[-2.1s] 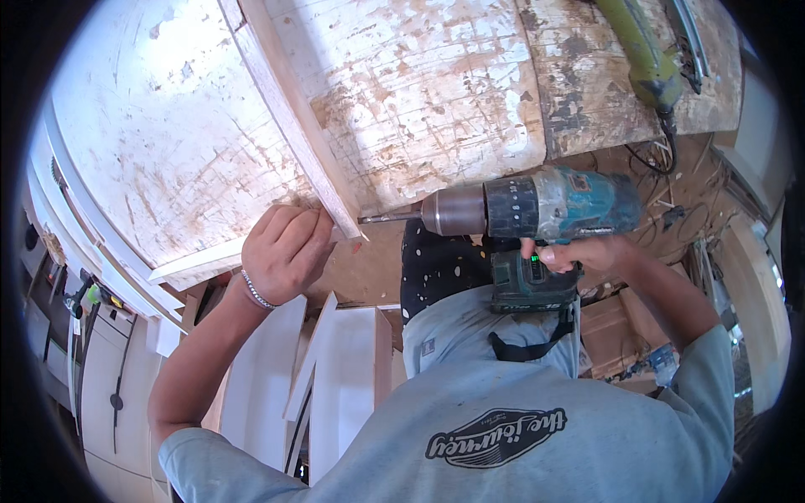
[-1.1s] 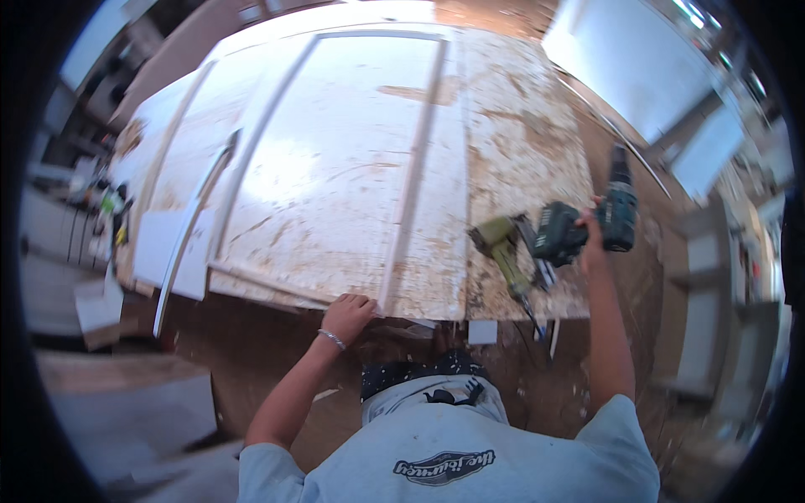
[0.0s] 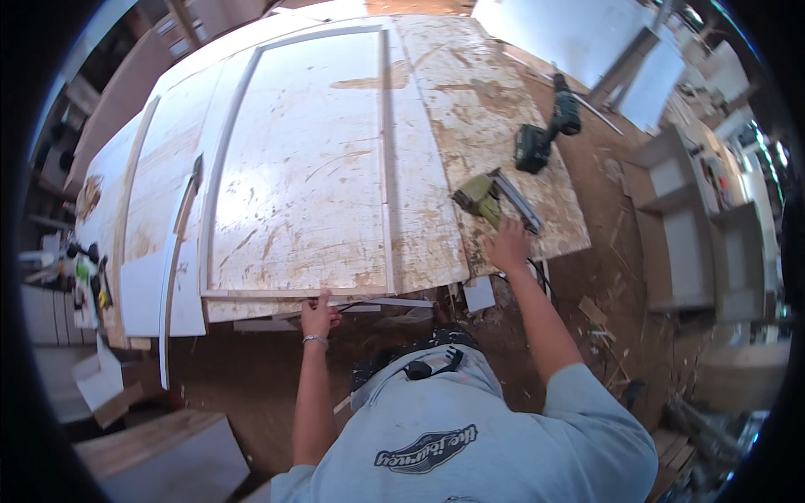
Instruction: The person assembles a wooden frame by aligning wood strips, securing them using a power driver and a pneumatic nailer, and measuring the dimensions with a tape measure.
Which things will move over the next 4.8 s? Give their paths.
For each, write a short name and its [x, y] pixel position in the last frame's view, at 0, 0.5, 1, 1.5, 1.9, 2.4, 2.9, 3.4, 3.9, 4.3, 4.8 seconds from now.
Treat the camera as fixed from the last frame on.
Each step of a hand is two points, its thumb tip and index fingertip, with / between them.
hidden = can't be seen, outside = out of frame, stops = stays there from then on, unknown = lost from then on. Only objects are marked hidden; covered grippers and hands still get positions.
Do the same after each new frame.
olive green pneumatic nailer: [491, 204] [476, 228] [211, 227] [136, 281] [142, 241] [147, 253] stops
rectangular wooden frame: [299, 293] [302, 270] [302, 270] [302, 270] [302, 270] [302, 270] [250, 168] [270, 218] [318, 262] [346, 297] [419, 226]
yellow tape measure: [103, 299] [103, 299] [103, 299] [103, 299] [103, 299] [118, 289] [108, 333] [180, 320] [266, 240] [241, 205] [253, 195]
black air hose: [545, 279] [464, 286] [386, 289] [211, 383] [182, 307] [161, 320] [154, 319] stops
left hand: [324, 290]/[323, 301] [318, 333]/[321, 331] [341, 338]/[339, 329] [182, 399]/[179, 392] [123, 331]/[123, 328] [120, 286]/[113, 287] [102, 334]/[107, 326] [172, 320]/[186, 300] [271, 246]/[275, 226] [236, 205]/[259, 193] [245, 210]/[265, 170]
right hand: [489, 231]/[506, 218] [478, 249]/[482, 249] [255, 259]/[241, 225] [136, 299]/[147, 285] [146, 256]/[156, 249] [151, 268]/[157, 258] [284, 298]/[300, 296] [378, 337]/[398, 336] [498, 372]/[512, 371] [573, 394]/[598, 386] [668, 179]/[678, 171]

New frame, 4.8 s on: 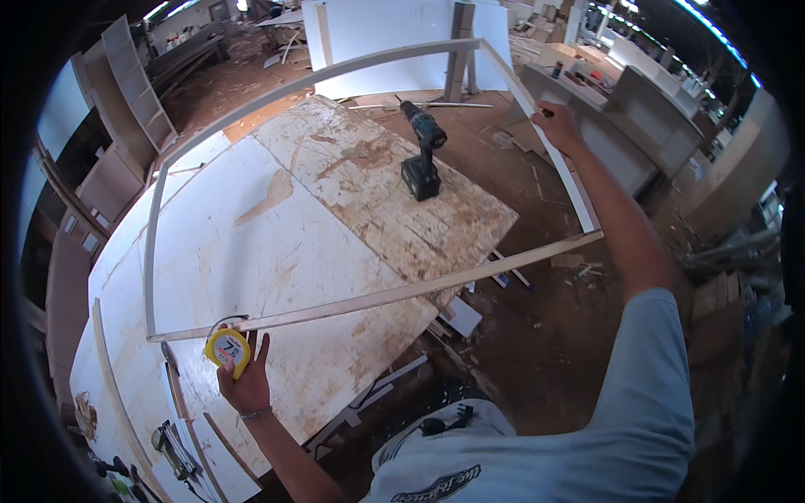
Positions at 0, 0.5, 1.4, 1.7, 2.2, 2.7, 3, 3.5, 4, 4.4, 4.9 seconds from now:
teal cordless drill: [425, 148] [425, 148] [426, 148] [400, 179] [280, 255] [283, 262] stops
rectangular wooden frame: [371, 299] [405, 317] [394, 357] stops
yellow tape measure: [228, 351] [331, 327] [357, 373] [363, 391] [316, 435] [289, 455] [288, 453] [349, 378] [381, 348] [502, 226] [524, 210]
left hand: [229, 366]/[224, 326] [328, 344]/[319, 326] [363, 382]/[356, 380] [374, 394]/[365, 389] [330, 429]/[326, 421] [295, 436]/[327, 428] [305, 446]/[305, 437] [256, 446]/[253, 444] [262, 447]/[253, 445] [252, 451]/[246, 453] [331, 378]/[302, 372]
right hand: [533, 120]/[537, 106] [487, 153]/[487, 144] [412, 163]/[418, 158] [389, 189]/[390, 193] [281, 260]/[285, 265] [329, 459]/[292, 433] [314, 459]/[296, 434] [378, 370]/[367, 351] [404, 347]/[391, 328] [517, 234]/[502, 223] [533, 223]/[517, 215]

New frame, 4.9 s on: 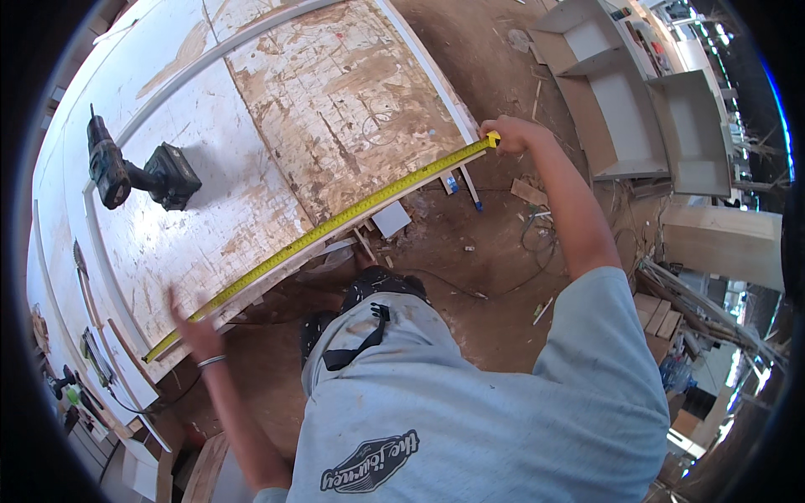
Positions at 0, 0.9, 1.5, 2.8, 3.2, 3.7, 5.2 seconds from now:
yellow tape measure: [492, 140] [480, 131] [475, 129] [477, 131] [475, 127] [480, 128] [472, 128]
left hand: [198, 304]/[170, 297] [262, 253]/[254, 238] [396, 204]/[397, 183] [294, 277]/[293, 270] [374, 192]/[368, 171] [408, 164]/[409, 153] [414, 167]/[417, 155]
right hand: [500, 155]/[483, 135] [482, 143]/[469, 126] [484, 141]/[472, 120] [478, 146]/[468, 129] [479, 140]/[469, 127] [483, 141]/[475, 123] [467, 125]/[474, 124]

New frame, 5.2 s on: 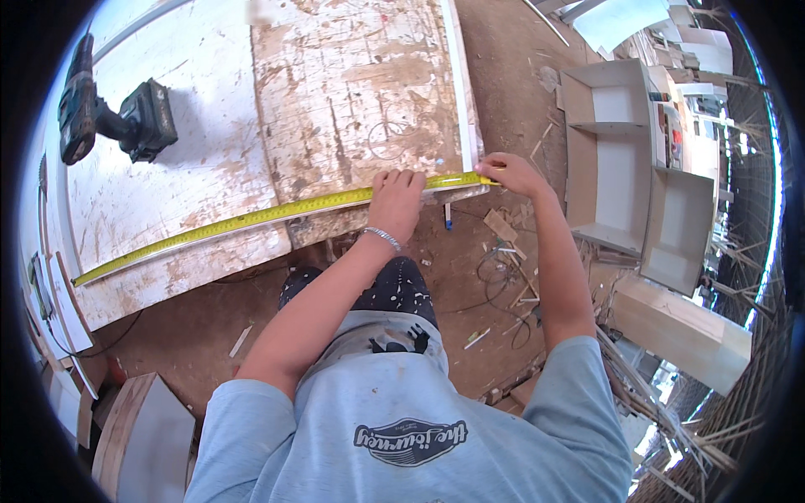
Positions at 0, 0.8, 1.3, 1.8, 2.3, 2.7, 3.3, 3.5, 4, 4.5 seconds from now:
yellow tape measure: [484, 176] [477, 184] [491, 182] [496, 181] [498, 179] [503, 179] [508, 179] stops
green and white pen: hidden hidden hidden hidden hidden [284, 256] [243, 234] stops
left hand: [412, 196]/[420, 185] [468, 174]/[463, 168] [473, 177]/[463, 172] [474, 175]/[462, 171] [466, 177]/[461, 172] [477, 175]/[472, 170] [484, 171]/[479, 167] stops
right hand: [480, 168]/[486, 168] [472, 165]/[482, 162] [495, 172]/[503, 148] unknown

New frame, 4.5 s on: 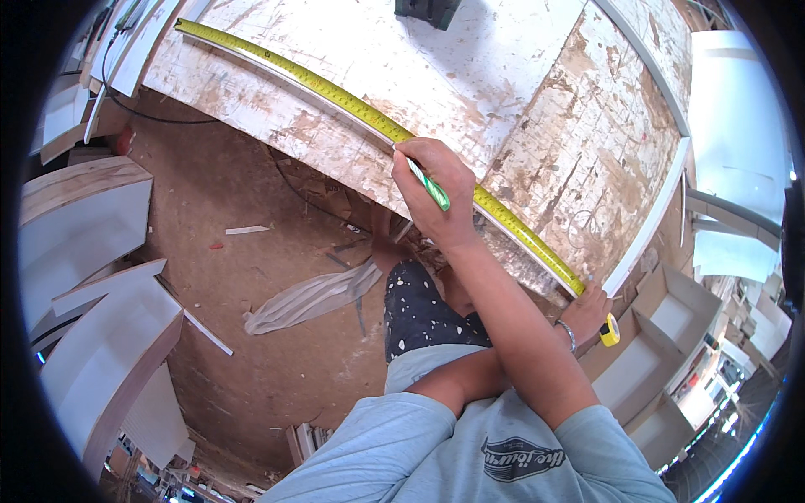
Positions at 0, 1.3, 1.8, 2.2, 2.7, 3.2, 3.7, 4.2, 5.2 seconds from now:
yellow tape measure: [609, 329] [600, 326] [599, 315] [601, 312] [603, 314] [605, 313] [604, 317] [605, 317] [601, 308]
green and white pen: [426, 181] [616, 332] [606, 323] [608, 316] [616, 315] [614, 320] [624, 324] [622, 328] [607, 310]
right hand: [401, 160]/[404, 151] [604, 323]/[611, 312] [590, 323]/[603, 304] [597, 318]/[603, 307] [607, 305]/[611, 299] [601, 315]/[608, 305] [618, 311]/[623, 304] [616, 318]/[624, 308] [598, 313]/[601, 304]

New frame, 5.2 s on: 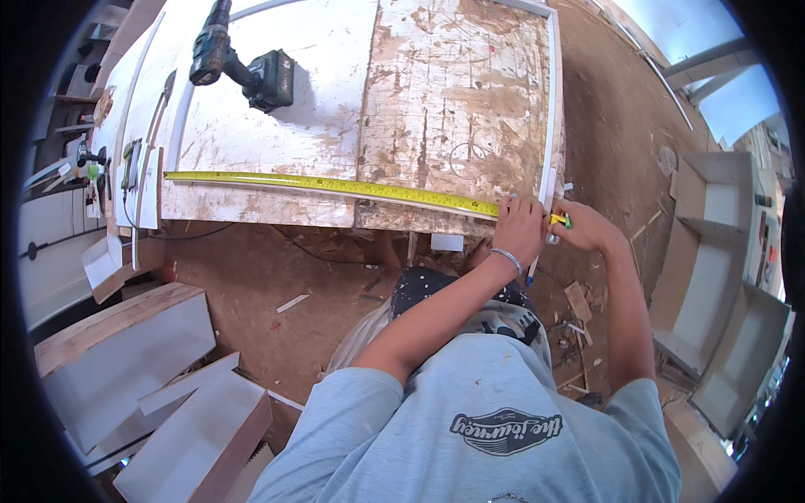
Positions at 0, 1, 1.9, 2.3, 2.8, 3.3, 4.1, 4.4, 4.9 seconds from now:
yellow tape measure: [557, 221] [410, 286] [344, 335] [308, 318] [265, 265] [228, 269] [239, 269] [229, 254] [221, 257]
green and white pen: [566, 220] [422, 286] [366, 329] [320, 327] [304, 267] [262, 251] [400, 297] [355, 302] [315, 291]
left hand: [546, 221]/[538, 211] [360, 283]/[354, 281] [316, 298]/[317, 280] [301, 287]/[327, 271] [264, 236]/[276, 247] [238, 263]/[250, 258] [243, 277]/[255, 266] [232, 259]/[244, 248] [229, 251]/[231, 249]
right hand: [553, 227]/[560, 217] [393, 302]/[414, 281] [336, 329]/[347, 312] [301, 310]/[315, 291] [292, 246]/[297, 228] [249, 249]/[257, 246] [381, 285]/[386, 283] [339, 294]/[349, 293] [298, 288]/[306, 286]

